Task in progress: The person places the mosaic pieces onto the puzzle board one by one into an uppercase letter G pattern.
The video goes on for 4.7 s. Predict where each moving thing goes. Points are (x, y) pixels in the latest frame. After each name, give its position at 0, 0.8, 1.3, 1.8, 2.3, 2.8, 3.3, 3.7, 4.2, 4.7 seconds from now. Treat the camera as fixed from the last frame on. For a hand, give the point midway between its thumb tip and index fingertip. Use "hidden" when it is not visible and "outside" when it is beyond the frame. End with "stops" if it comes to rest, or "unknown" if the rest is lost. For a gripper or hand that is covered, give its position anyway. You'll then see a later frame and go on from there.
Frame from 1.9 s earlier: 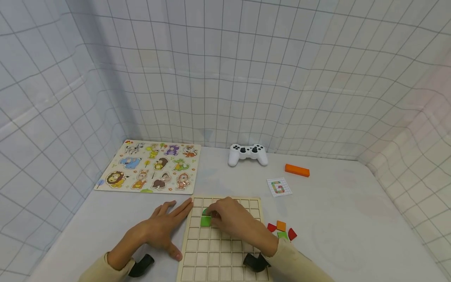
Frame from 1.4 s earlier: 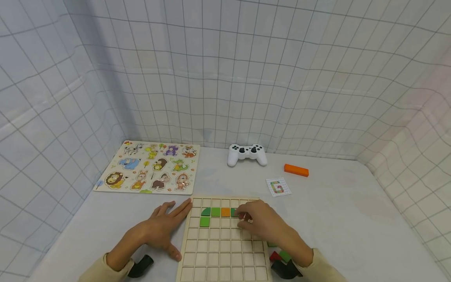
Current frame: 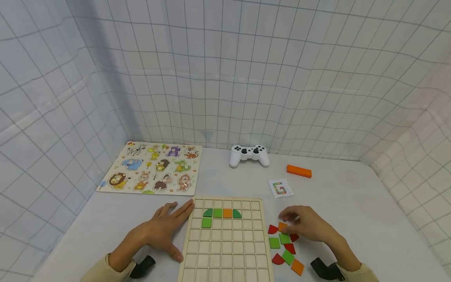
orange square tile: (283, 227) (284, 223) (276, 219) (243, 217) (220, 224) (210, 232) (207, 234) stops
right hand: (272, 225) (275, 224) (267, 219) (234, 218) (211, 225) (201, 232) (198, 234) (197, 234) (197, 235) (205, 234)

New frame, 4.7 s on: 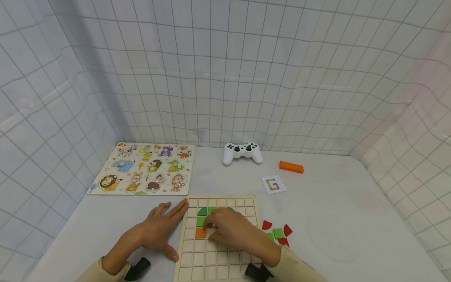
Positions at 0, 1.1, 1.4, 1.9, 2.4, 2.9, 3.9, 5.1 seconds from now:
light green square tile: (278, 233) (278, 233) (278, 233) (279, 233) (279, 233) (268, 227) (220, 233) (199, 239)
right hand: (199, 233) (260, 228) (267, 231) (269, 235) (272, 232) (261, 224) (211, 230) (192, 234)

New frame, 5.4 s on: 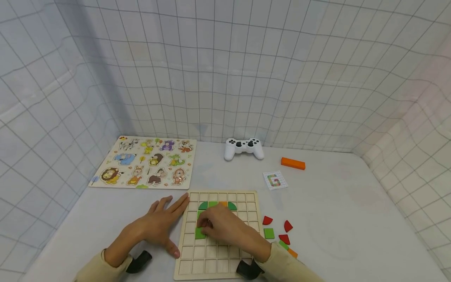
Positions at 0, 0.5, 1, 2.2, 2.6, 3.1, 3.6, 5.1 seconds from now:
red quarter-circle tile: (267, 220) (267, 220) (267, 220) (267, 220) (267, 220) (267, 220) (263, 214) (207, 235)
right hand: (192, 228) (192, 234) (192, 235) (251, 218) (259, 219) (258, 219) (256, 213) (202, 233)

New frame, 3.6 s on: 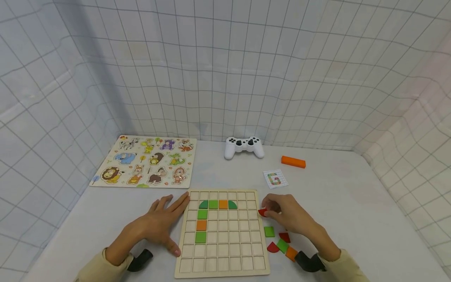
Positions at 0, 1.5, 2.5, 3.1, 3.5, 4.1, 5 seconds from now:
red quarter-circle tile: (263, 212) (207, 233) (200, 243) (199, 248) stops
right hand: (256, 212) (202, 232) (194, 239) (192, 243) (192, 246) (192, 249) (212, 238)

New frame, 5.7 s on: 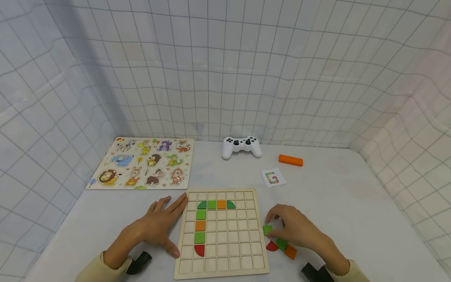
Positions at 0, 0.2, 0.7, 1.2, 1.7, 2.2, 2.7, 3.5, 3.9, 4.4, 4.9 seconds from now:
light green square tile: (268, 230) (268, 230) (268, 231) (268, 230) (267, 226) (251, 227) (234, 234) (216, 246) stops
right hand: (260, 230) (262, 232) (261, 232) (262, 232) (260, 229) (244, 231) (227, 238) (209, 249) (207, 251) stops

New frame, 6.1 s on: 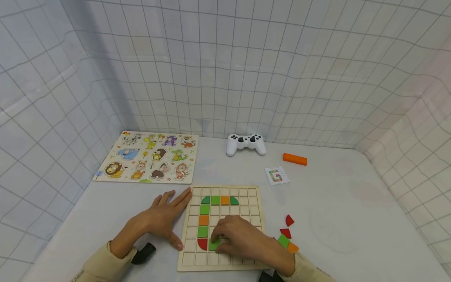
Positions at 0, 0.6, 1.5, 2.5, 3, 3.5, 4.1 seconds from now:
orange square tile: (292, 248) (292, 248) hidden (292, 249) (294, 247) (280, 242) (258, 238)
right hand: (206, 247) (209, 247) (257, 238) (282, 252) (284, 250) (272, 245) (250, 242)

